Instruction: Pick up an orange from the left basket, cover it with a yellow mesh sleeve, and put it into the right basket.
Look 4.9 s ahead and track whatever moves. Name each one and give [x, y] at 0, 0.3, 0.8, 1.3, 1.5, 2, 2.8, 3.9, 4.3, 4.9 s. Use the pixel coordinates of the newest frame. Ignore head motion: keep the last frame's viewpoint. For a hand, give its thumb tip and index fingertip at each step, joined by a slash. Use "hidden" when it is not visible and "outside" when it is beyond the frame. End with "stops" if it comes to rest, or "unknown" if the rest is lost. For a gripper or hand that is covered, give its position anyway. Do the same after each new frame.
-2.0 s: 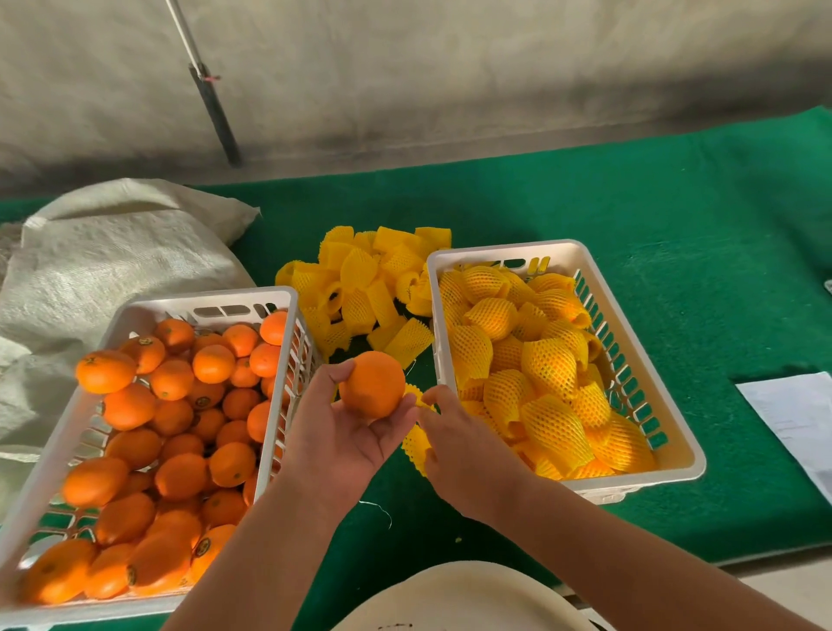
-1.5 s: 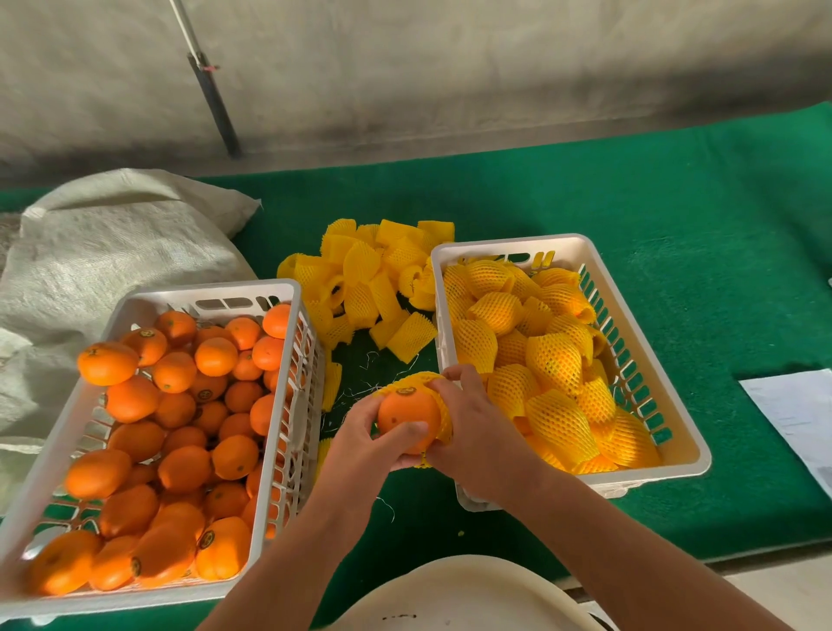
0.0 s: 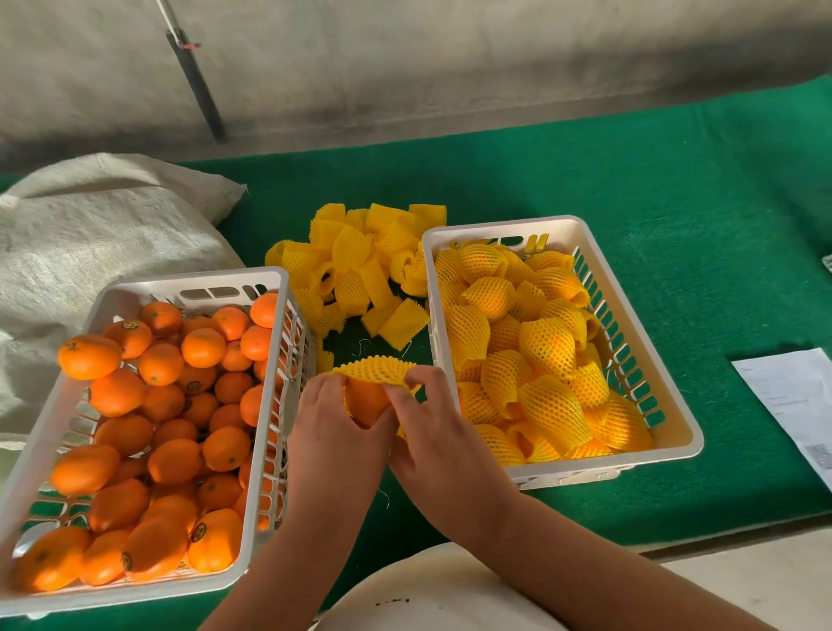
orange: [368, 401] [342, 394] [385, 398] [439, 382] [418, 402] [441, 406] [614, 349] stops
yellow mesh sleeve: [377, 372] [352, 373] [388, 390] [436, 384] [417, 403] [439, 408] [614, 348] [607, 351] [617, 352] [617, 352]
left hand: [394, 397]/[342, 370] [363, 404]/[318, 374] [407, 433]/[357, 382] [378, 419]/[388, 406] [404, 372]/[406, 381] [447, 370]/[444, 377] [327, 461]/[307, 434] [334, 449]/[318, 435] [283, 417]/[276, 395] [186, 460]/[196, 432]
right hand: [378, 440]/[383, 381] [375, 449]/[360, 412] [350, 432]/[411, 327] [414, 406]/[466, 317] [398, 434]/[433, 329] [439, 406]/[457, 355] [598, 352]/[641, 312] [601, 371]/[622, 350] [470, 393]/[484, 391] [438, 426]/[460, 400]

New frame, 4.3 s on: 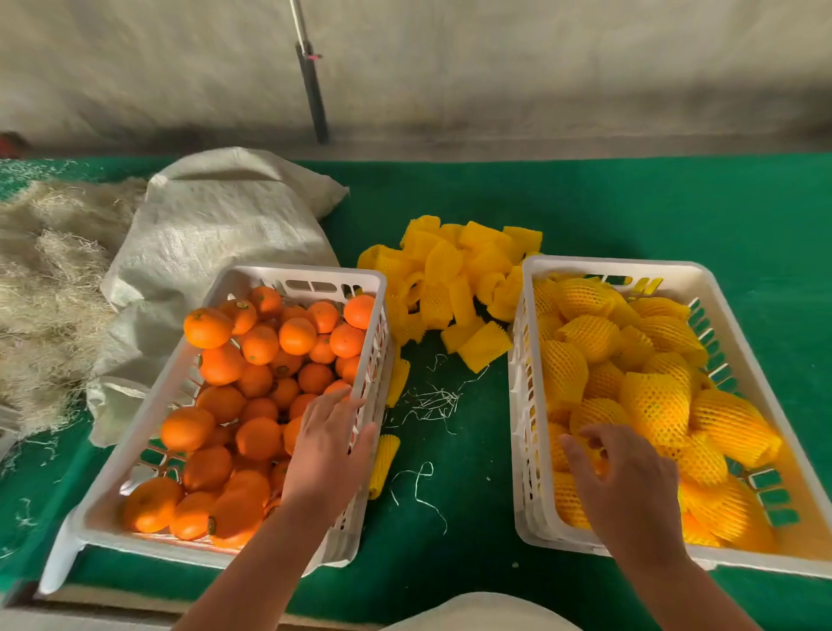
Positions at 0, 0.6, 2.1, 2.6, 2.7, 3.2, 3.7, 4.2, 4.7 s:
orange: [259, 438] hidden [391, 383] [396, 398] [397, 401] [400, 412] [398, 382] [427, 409] [470, 457]
yellow mesh sleeve: [484, 346] [484, 346] [484, 346] [484, 346] [486, 337] [466, 368] [440, 356] [455, 378] [491, 424]
left hand: [368, 421]/[363, 398] [268, 440]/[279, 416] [381, 365]/[388, 373] unknown
right hand: [567, 440]/[580, 440] [522, 466]/[549, 443] [492, 412]/[497, 396] [449, 364]/[452, 359] [458, 357]/[463, 348] [476, 339]/[490, 295] [446, 330]/[452, 328] [469, 398]/[477, 395] [486, 459]/[490, 444]

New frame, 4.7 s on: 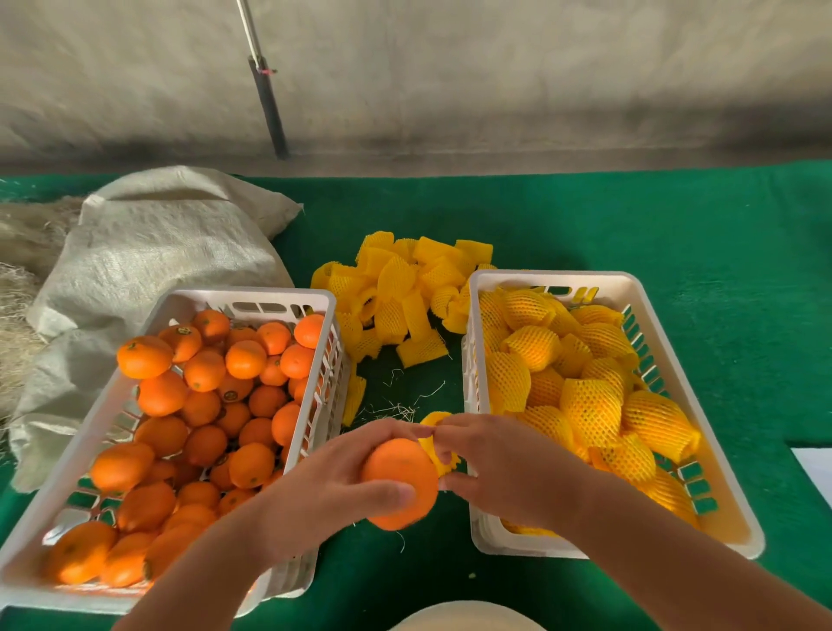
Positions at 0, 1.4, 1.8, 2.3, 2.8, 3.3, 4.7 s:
orange: [399, 481] [395, 519] [389, 481] [412, 477] [412, 483] [398, 470] [402, 459]
yellow mesh sleeve: [438, 440] [439, 456] [427, 461] [439, 463] [435, 456] [433, 472] [408, 411]
left hand: [418, 489]/[429, 426] [393, 556]/[410, 487] [411, 481]/[411, 453] [427, 472]/[411, 457] [432, 486]/[412, 461] [424, 470]/[392, 451] [444, 495]/[385, 419]
right hand: [428, 477]/[433, 462] [453, 469]/[449, 458] [458, 498]/[443, 487] [448, 510]/[443, 506] [448, 517]/[433, 502] [448, 512]/[447, 498] [441, 436]/[440, 432]

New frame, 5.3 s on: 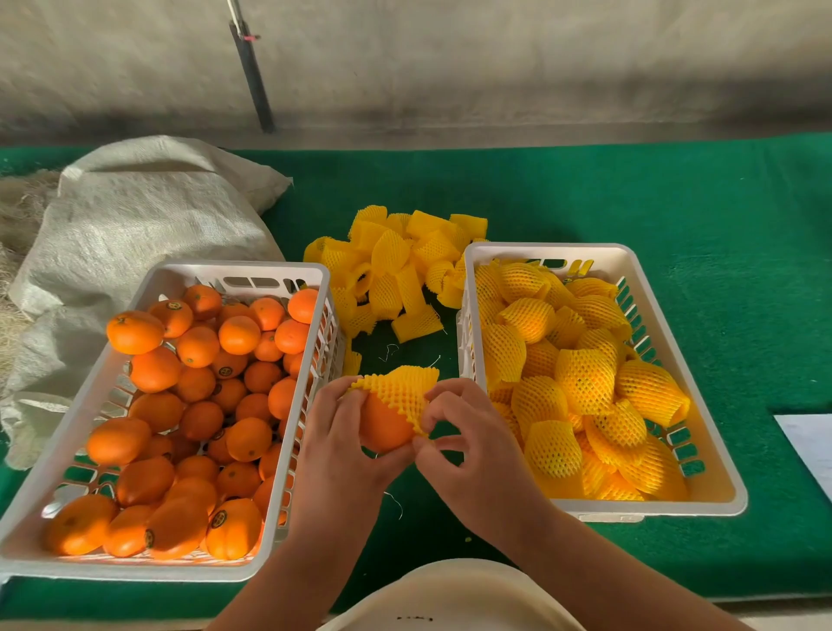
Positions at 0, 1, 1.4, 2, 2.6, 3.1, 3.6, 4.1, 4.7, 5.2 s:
orange: [386, 420] [421, 417] [416, 420] [422, 422] [427, 412] [428, 410] [435, 395] [414, 409] [526, 373] [596, 291]
yellow mesh sleeve: [404, 389] [423, 385] [412, 387] [422, 400] [422, 395] [426, 398] [434, 392] [415, 404] [526, 373] [596, 291]
left hand: [419, 447]/[365, 388] [405, 440]/[404, 397] [377, 405]/[375, 371] [391, 423]/[390, 416] [408, 418]/[387, 394] [403, 435]/[393, 398] [400, 393]/[394, 391] [450, 447]/[401, 373] [369, 451]/[332, 387] [341, 449]/[306, 392]
right hand: [407, 439]/[418, 429] [409, 415]/[432, 371] [419, 412]/[430, 369] [400, 441]/[435, 387] [408, 426]/[441, 375] [401, 432]/[438, 368] [412, 433]/[451, 351] [446, 410]/[452, 358] [516, 367]/[535, 351] [609, 272]/[608, 299]

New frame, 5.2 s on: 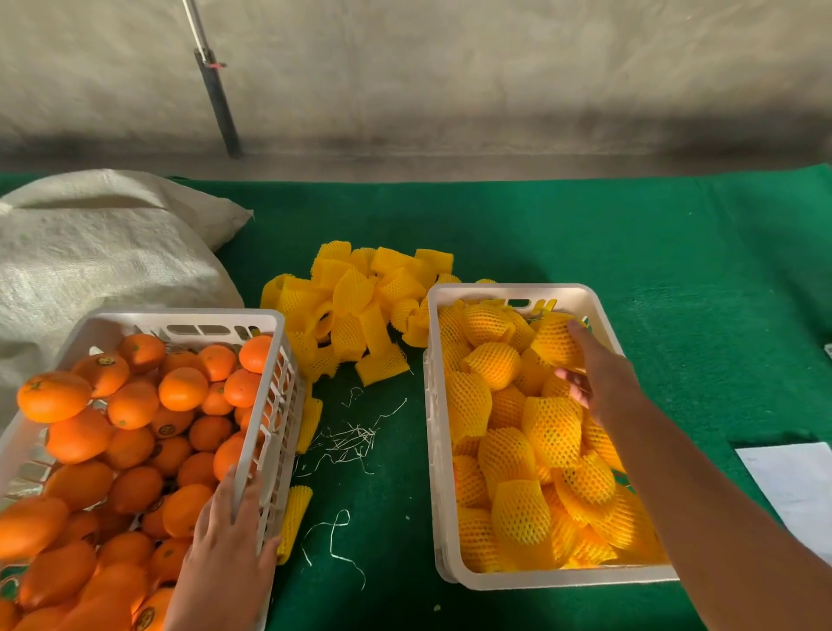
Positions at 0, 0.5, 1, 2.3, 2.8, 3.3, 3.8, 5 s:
orange: [559, 338] [541, 321] stops
yellow mesh sleeve: [559, 338] [541, 320] [549, 318] stops
orange: [231, 458] [231, 458] [231, 458] [209, 444] [248, 434] [278, 440] [317, 458] [373, 481]
yellow mesh sleeve: [374, 330] [374, 330] [374, 330] [374, 330] [374, 330] [373, 320] [386, 402] [404, 455]
left hand: [292, 523]/[253, 459] [265, 596]/[253, 513] [268, 594]/[258, 515] [237, 444]/[194, 426] [287, 459]/[234, 410] [312, 484]/[275, 420] [342, 506]/[338, 416] [401, 480]/[371, 457]
right hand: [571, 320]/[572, 345] [542, 297]/[560, 308] [556, 334]/[577, 319] [378, 428]/[380, 399] [348, 341]/[342, 320] [357, 332]/[361, 307] [375, 412]/[383, 376] [422, 519]/[417, 503]

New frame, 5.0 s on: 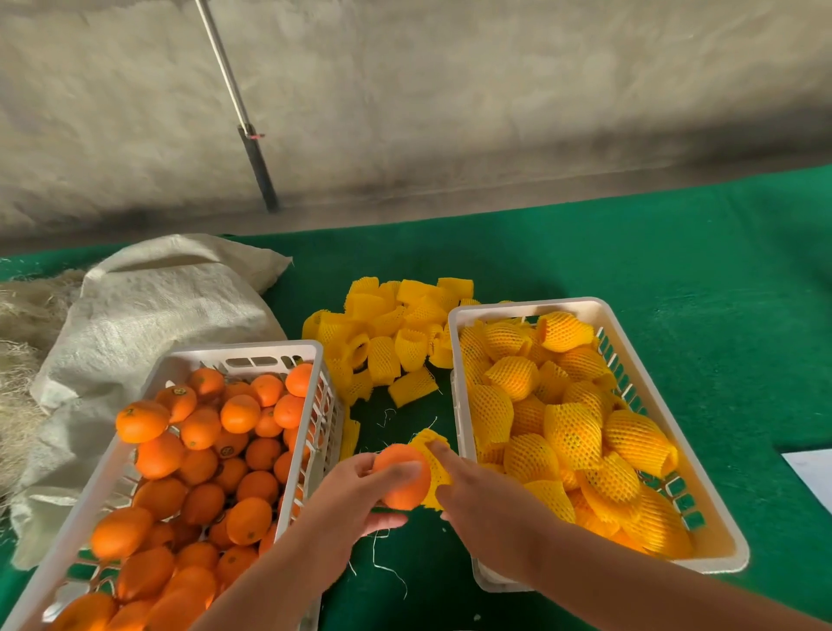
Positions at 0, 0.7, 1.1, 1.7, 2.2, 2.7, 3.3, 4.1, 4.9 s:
orange: [402, 476] [408, 480] [390, 471] [375, 467] [402, 460] [422, 449] [389, 474] [572, 358] [551, 362]
yellow mesh sleeve: [433, 463] [425, 450] [399, 449] [382, 442] [411, 447] [424, 442] [390, 471] [572, 355] [550, 362]
left hand: [424, 471]/[400, 459] [428, 481]/[402, 456] [426, 488]/[379, 446] [411, 481]/[362, 434] [422, 508]/[386, 452] [423, 506]/[408, 465] [378, 460]/[381, 451] [325, 513]/[275, 464] [323, 513]/[283, 463]
right hand: [449, 515]/[444, 502] [443, 520]/[424, 494] [418, 510]/[407, 480] [399, 505]/[385, 490] [368, 488]/[419, 393] [387, 466]/[446, 391] [380, 537]/[419, 410] [554, 368]/[591, 342] [442, 464]/[451, 428]

